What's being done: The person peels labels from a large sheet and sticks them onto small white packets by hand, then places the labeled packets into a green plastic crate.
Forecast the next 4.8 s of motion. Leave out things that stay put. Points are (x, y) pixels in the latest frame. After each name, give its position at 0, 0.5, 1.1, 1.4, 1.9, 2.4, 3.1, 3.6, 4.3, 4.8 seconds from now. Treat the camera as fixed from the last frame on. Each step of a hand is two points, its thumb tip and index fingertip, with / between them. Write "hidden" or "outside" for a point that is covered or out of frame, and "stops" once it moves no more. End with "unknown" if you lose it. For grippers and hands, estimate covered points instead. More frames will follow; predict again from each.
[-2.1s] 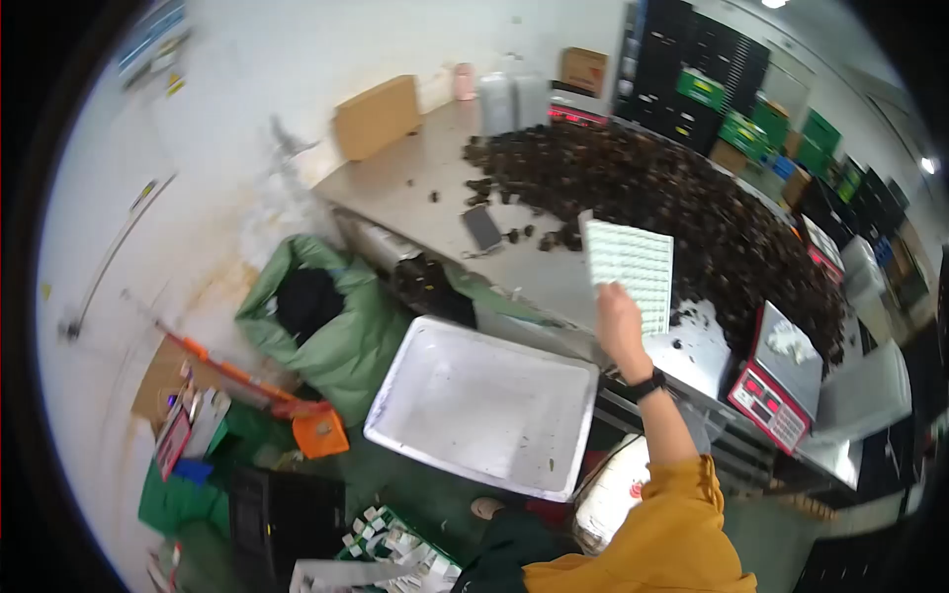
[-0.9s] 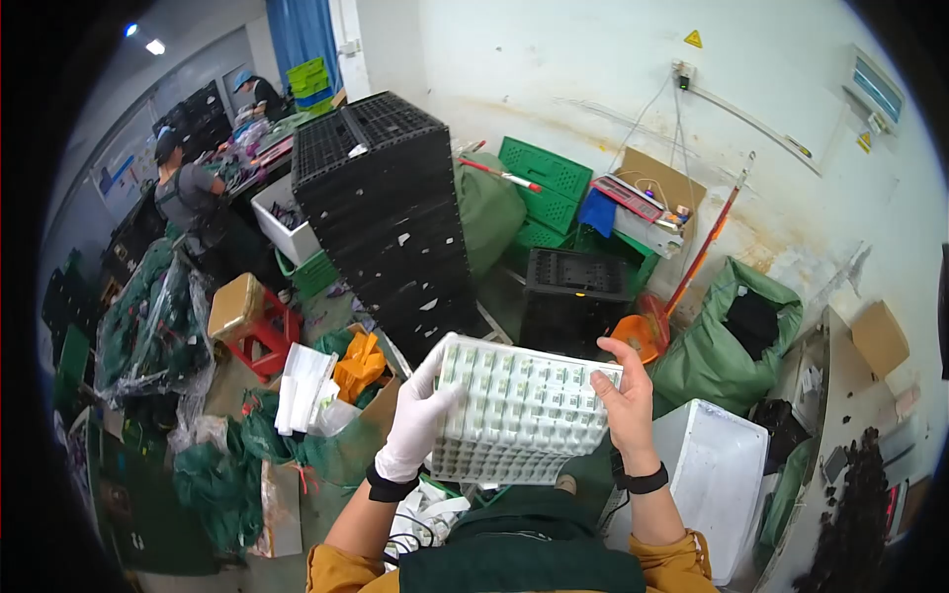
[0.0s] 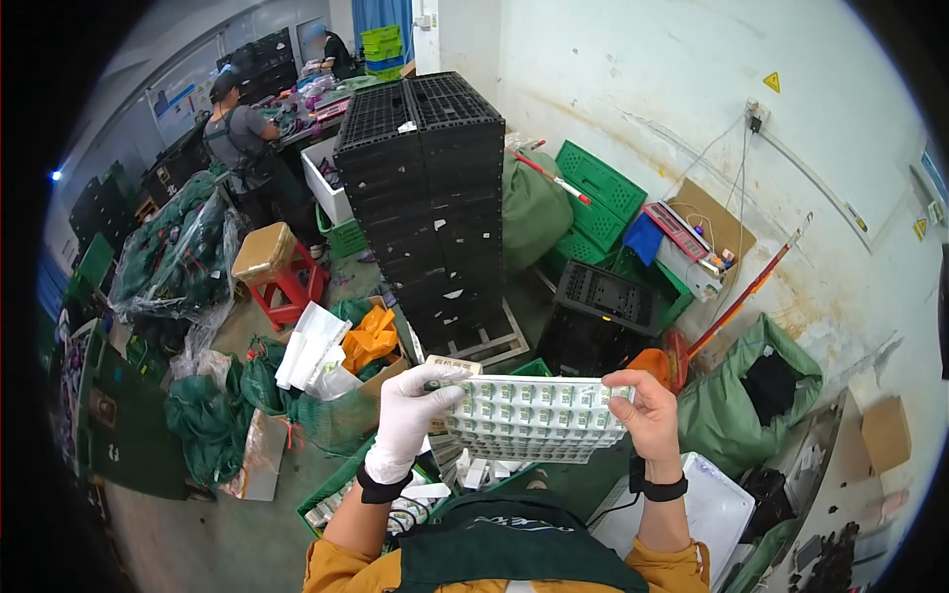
sheet of small green stickers: (534, 415) (526, 422) (529, 434) (518, 431) (512, 424) (521, 438) (541, 484) (524, 457) (528, 460) (515, 466)
strip of white and green vegetable labels: (452, 366) (447, 378) (453, 386) (440, 374) (434, 366) (462, 368) (529, 377) (492, 394) stops
left hand: (461, 393)/(464, 372) (439, 393)/(443, 390) (452, 408)/(457, 400) (437, 388)/(442, 385) (434, 385)/(436, 382) (464, 390)/(464, 384) (509, 453)/(507, 453) (491, 435)/(494, 431) (499, 437)/(502, 435) (497, 442)/(499, 442)
right hand: (611, 401)/(611, 378) (606, 397)/(607, 397) (610, 401)/(613, 403) (595, 403)/(606, 409) (591, 409)/(606, 412) (564, 427)/(587, 418) (554, 350)/(545, 354) (513, 413)/(529, 414) (511, 401)/(519, 404) (500, 404)/(507, 376)

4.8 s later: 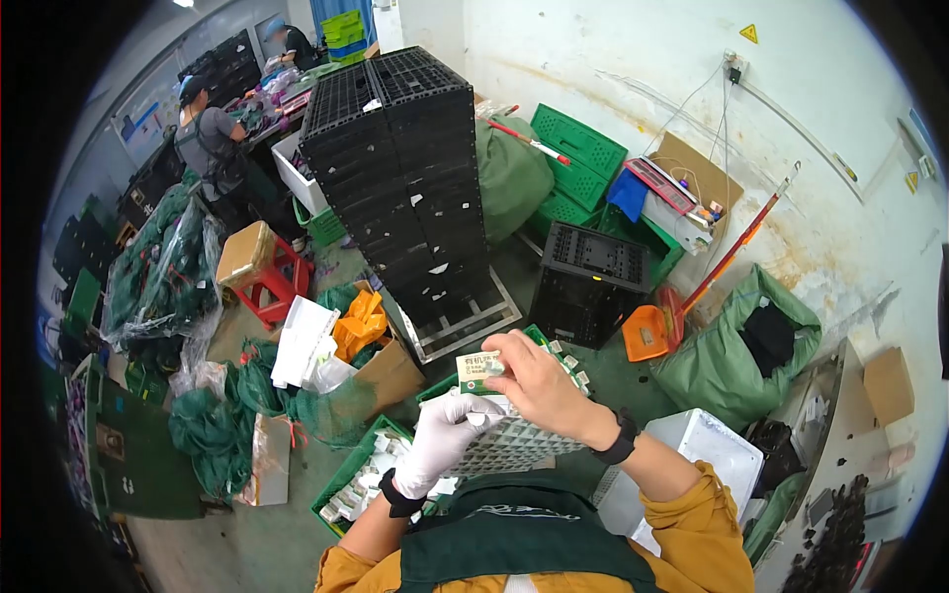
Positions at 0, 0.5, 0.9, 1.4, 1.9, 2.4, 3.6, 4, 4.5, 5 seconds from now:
sheet of small green stickers: (513, 443) (537, 449) (502, 440) (495, 408) (453, 373) (465, 385) (551, 401) (546, 395) (518, 433) (515, 450)
strip of white and green vegetable labels: (482, 372) (498, 365) (473, 378) (444, 349) (396, 333) (414, 348) (489, 366) (486, 361) (498, 363) (489, 383)
left hand: (493, 420)/(494, 420) (492, 428)/(491, 430) (480, 415)/(480, 415) (447, 377)/(445, 377) (394, 356)/(392, 352) (411, 374)/(408, 368) (499, 384)/(501, 382) (496, 382)/(498, 379) (493, 404)/(497, 400) (488, 419)/(492, 418)
right hand: (490, 381)/(494, 350) (524, 335)/(523, 334) (508, 365)/(532, 344) (549, 341)/(563, 341) (549, 383)/(555, 383) (507, 493)/(523, 495) (470, 442)/(478, 422) (480, 429)/(463, 412) (503, 386)/(519, 315) (529, 372)/(537, 370)

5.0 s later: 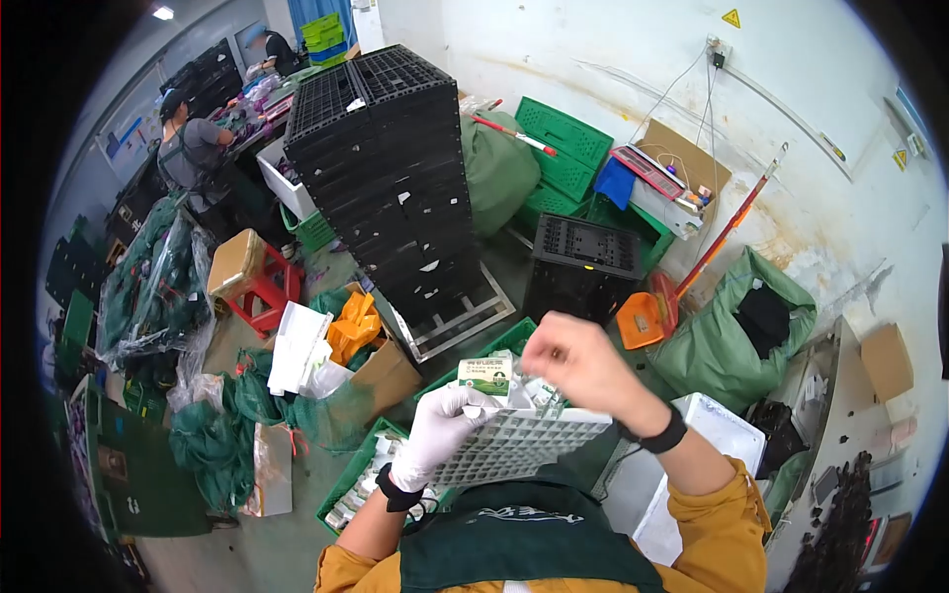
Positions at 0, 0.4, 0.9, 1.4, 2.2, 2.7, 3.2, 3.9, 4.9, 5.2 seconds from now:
sheet of small green stickers: (519, 443) (532, 422) (518, 428) (497, 418) (525, 444) (532, 434) (507, 448) (508, 446) (531, 436) (545, 456)
strip of white and green vegetable labels: (488, 377) (472, 372) (468, 360) (446, 346) (482, 364) (492, 362) (479, 376) (499, 371) (489, 369) (511, 362)
left hand: (489, 413)/(493, 412) (478, 411)/(476, 406) (469, 392)/(465, 389) (441, 384)/(440, 380) (487, 418)/(483, 416) (494, 421)/(496, 418) (490, 424)/(488, 424) (497, 409)/(497, 400) (495, 413)/(496, 403) (499, 435)/(501, 429)
right hand: (529, 363)/(536, 360) (536, 344)/(560, 340) (531, 395)/(543, 386) (556, 351)/(572, 357) (525, 339)/(536, 350) (505, 355)/(512, 357) (513, 358)/(537, 334) (491, 415)/(493, 401) (513, 372)/(518, 365) (546, 310)/(552, 323)

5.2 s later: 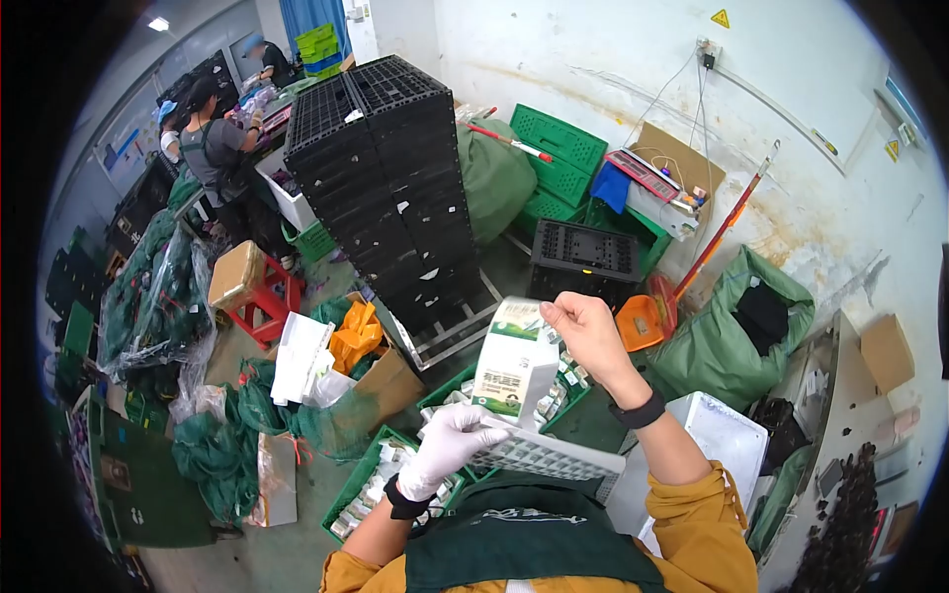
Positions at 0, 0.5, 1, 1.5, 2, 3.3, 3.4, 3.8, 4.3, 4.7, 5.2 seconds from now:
sheet of small green stickers: (549, 455) (534, 437) (503, 452) (538, 452) (519, 428) (511, 399) (512, 402) (504, 412) (481, 408) (492, 411) (520, 435)
strip of white and green vegetable labels: (513, 363) (489, 375) (485, 382) (492, 383) (460, 382) (437, 370) (433, 371) (435, 373) (412, 361) (440, 359) (484, 364)
left hand: (503, 435)/(505, 430) (501, 425)/(501, 419) (495, 430)/(496, 426) (494, 433)/(494, 430) (468, 416)/(468, 410) (442, 391)/(444, 379) (441, 391)/(440, 379) (429, 391)/(431, 384) (405, 373)/(411, 369) (431, 372)/(433, 369) (482, 405)/(482, 399)
right hand: (545, 311)/(552, 324) (500, 386)/(508, 384) (504, 378)/(520, 371) (526, 347)/(538, 343) (545, 350)/(566, 339) (592, 360)/(595, 350) (589, 366)/(593, 353) (575, 373)/(588, 373) (559, 399)/(577, 385) (539, 393)/(552, 382) (510, 386)/(520, 386)

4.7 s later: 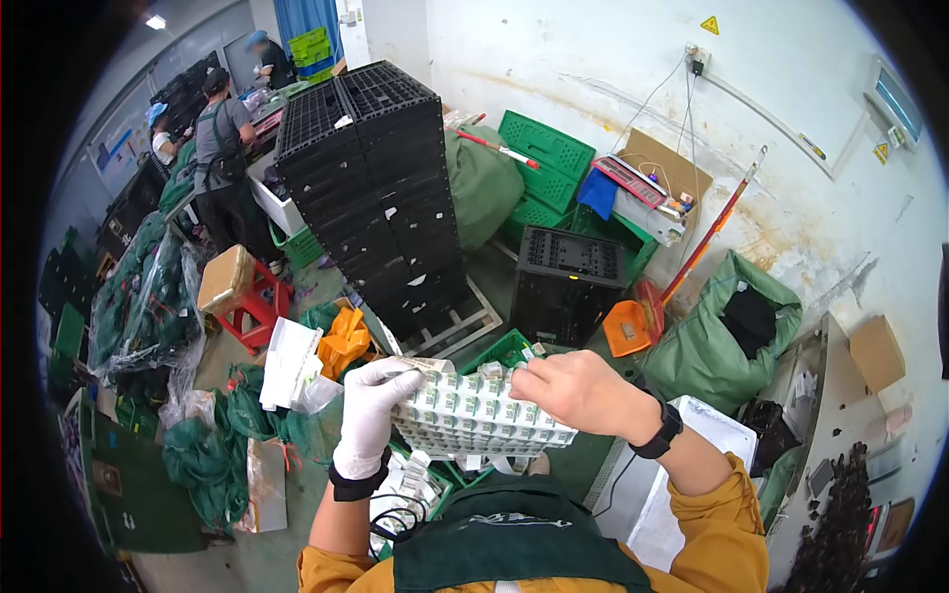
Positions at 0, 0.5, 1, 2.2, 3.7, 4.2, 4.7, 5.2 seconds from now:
sheet of small green stickers: (477, 415) (505, 439) (498, 454) (544, 464) (480, 438) (515, 440) (485, 444) (485, 450)
strip of white and green vegetable labels: (426, 365) (470, 370) (458, 385) (488, 368) (434, 383) (470, 378) (448, 383) (457, 380)
left hand: (417, 377)/(419, 374) (468, 410)/(467, 404) (477, 426)/(475, 424) (488, 442)/(489, 443) (440, 412)/(437, 411) (487, 431)/(484, 426) (450, 407)/(448, 407) (458, 401)/(455, 406)
right hand: (524, 397)/(536, 387) (495, 390)/(506, 391) (475, 388)/(490, 387) (506, 319)/(506, 327) (494, 424)/(511, 387) (483, 394)/(488, 393) (485, 429)/(507, 395) (493, 419)/(486, 412)

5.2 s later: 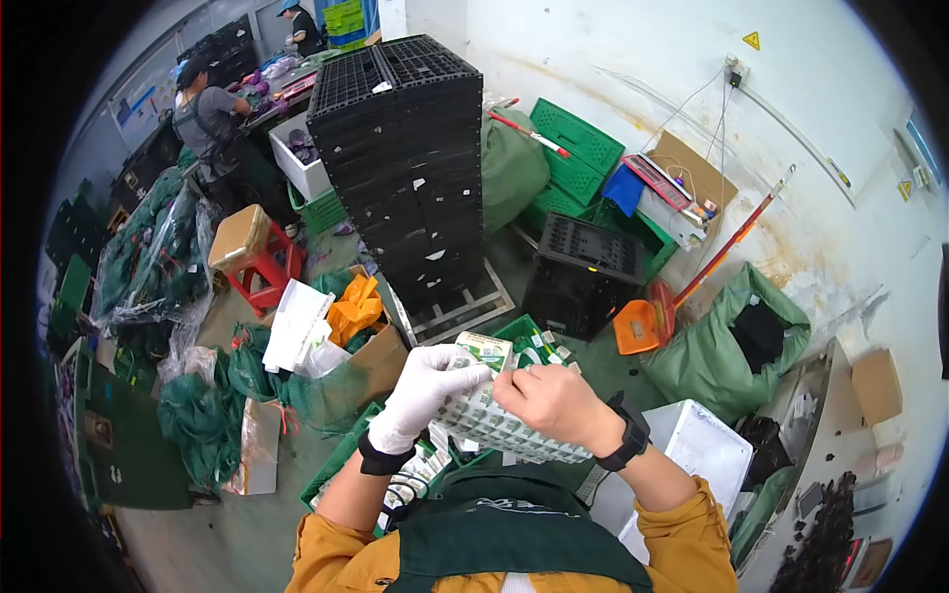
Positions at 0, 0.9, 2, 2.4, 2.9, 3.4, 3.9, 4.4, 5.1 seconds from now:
sheet of small green stickers: (504, 425) (535, 435) (535, 430) (531, 434) (508, 443) (490, 432) (514, 419) (514, 435) (522, 439)
strip of white and green vegetable labels: (483, 351) (501, 360) (487, 374) (491, 368) (537, 279) (435, 337) (461, 336) (468, 349) (478, 363)
left hand: (482, 373)/(479, 377) (498, 400)/(492, 401) (484, 401)/(482, 398) (483, 385)/(481, 387) (484, 419)/(484, 416) (450, 376)/(448, 373) (478, 394)/(473, 389) (471, 399)/(469, 394) (485, 406)/(481, 405)
right hand: (516, 394)/(511, 387) (543, 325)/(548, 333) (511, 390)/(513, 388) (504, 385)/(521, 391) (588, 233)/(583, 249) (487, 301)/(494, 318) (473, 332)/(502, 327) (494, 321)/(494, 339) (501, 344)/(528, 312)

